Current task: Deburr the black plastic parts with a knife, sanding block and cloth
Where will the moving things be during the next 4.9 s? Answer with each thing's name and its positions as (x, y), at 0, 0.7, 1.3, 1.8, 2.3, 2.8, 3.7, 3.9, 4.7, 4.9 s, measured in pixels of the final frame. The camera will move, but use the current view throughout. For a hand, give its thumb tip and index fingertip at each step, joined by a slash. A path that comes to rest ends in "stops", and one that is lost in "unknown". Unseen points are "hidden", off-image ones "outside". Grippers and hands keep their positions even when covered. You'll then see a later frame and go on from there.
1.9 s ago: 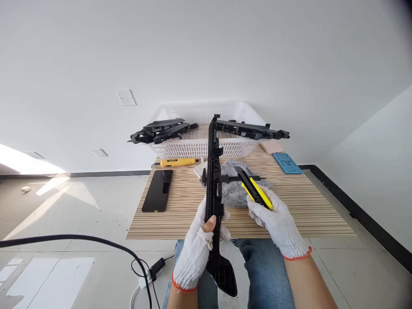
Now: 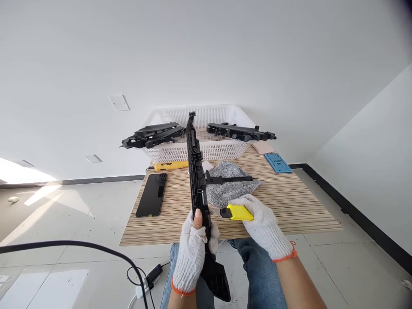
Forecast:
long black plastic part: (201, 206) (204, 206) (200, 205) (202, 211) (199, 212) (198, 213) (198, 213) (198, 213) (200, 216) (200, 216)
yellow utility knife: (238, 212) (234, 208) (233, 207) (234, 208) (230, 207) (229, 206) (228, 205) (228, 205) (231, 194) (235, 197)
left hand: (201, 207)/(209, 220) (212, 210)/(212, 222) (203, 209)/(209, 218) (203, 209)/(213, 218) (202, 208)/(209, 221) (202, 208)/(207, 216) (200, 207)/(204, 219) (200, 207)/(205, 220) (199, 211)/(207, 214) (198, 211)/(206, 214)
right hand: (243, 213)/(229, 205) (246, 210)/(231, 204) (248, 212)/(231, 203) (249, 212)/(235, 206) (246, 211)/(234, 204) (244, 212)/(233, 203) (243, 211)/(232, 201) (243, 210)/(232, 201) (244, 202)/(239, 196) (246, 205)/(239, 199)

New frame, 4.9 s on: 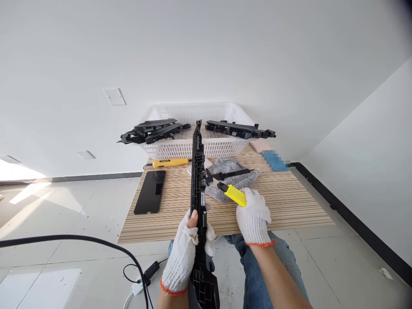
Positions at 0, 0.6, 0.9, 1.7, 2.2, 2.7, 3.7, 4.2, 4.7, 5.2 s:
yellow utility knife: (234, 194) (225, 208) (224, 207) (221, 205) (220, 202) (220, 185) (223, 211) stops
left hand: (199, 208)/(206, 210) (197, 207)/(204, 219) (195, 207)/(202, 221) (195, 205)/(201, 209) (195, 204)/(199, 212) (194, 207)/(200, 213) (194, 209)/(199, 219) stops
right hand: (244, 202)/(238, 196) (238, 210)/(228, 205) (239, 210)/(228, 204) (235, 209)/(225, 201) (235, 209)/(226, 199) (233, 196)/(228, 190) (238, 217)/(228, 208) stops

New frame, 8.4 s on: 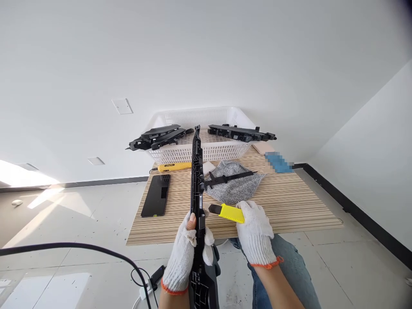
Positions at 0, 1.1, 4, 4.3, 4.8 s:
long black plastic part: (198, 215) (197, 217) (202, 219) (202, 220) (210, 209)
yellow utility knife: (229, 213) (226, 207) (362, 268) (252, 182) (225, 179)
left hand: (196, 212)/(205, 221) (196, 213)/(205, 214) (206, 216)/(208, 216) (205, 210)/(209, 209) (213, 192)/(219, 201)
right hand: (242, 221)/(235, 210) (244, 215)/(235, 208) (301, 231)/(305, 224) (235, 182)/(235, 182) (225, 186)/(226, 186)

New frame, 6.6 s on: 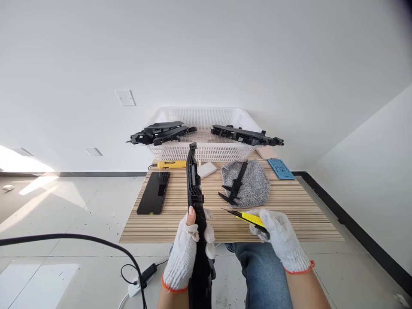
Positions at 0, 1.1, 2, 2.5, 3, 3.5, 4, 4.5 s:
long black plastic part: (199, 228) (204, 231) (204, 230) (204, 229) (205, 231) (205, 231) (207, 231) (210, 232)
yellow utility knife: (250, 220) (231, 225) (233, 219) (232, 217) (234, 209) (233, 216) (236, 209) (253, 210)
left hand: (195, 204)/(209, 217) (184, 209)/(213, 221) unknown
right hand: (253, 211)/(243, 221) (235, 219)/(240, 236) (238, 211)/(242, 227) (237, 210)/(247, 228) (237, 208)/(243, 226) (237, 208)/(245, 225) (242, 202)/(250, 221) (259, 198)/(254, 215)

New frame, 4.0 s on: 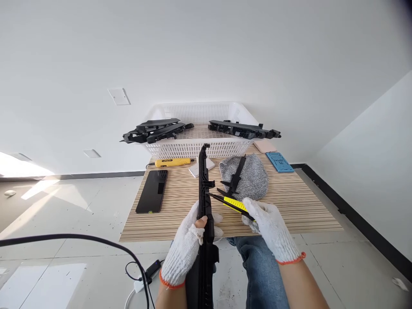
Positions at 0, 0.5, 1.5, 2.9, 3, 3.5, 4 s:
long black plastic part: (207, 227) (209, 228) (207, 231) (205, 245) (205, 245) (208, 244) (224, 242)
yellow utility knife: (235, 204) (251, 204) (252, 203) (235, 227) (233, 228) (234, 227) (243, 220)
left hand: (209, 212)/(212, 205) (211, 214)/(210, 203) (208, 218)/(217, 230) (180, 204)/(200, 213) (181, 203)/(198, 208) (190, 207)/(202, 202) (198, 210)/(208, 202)
right hand: (241, 197)/(249, 215) (257, 192)/(253, 209) (256, 192)/(253, 209) (236, 217)/(244, 234) (236, 217)/(243, 234) (239, 217)/(239, 227) (243, 207)/(243, 217)

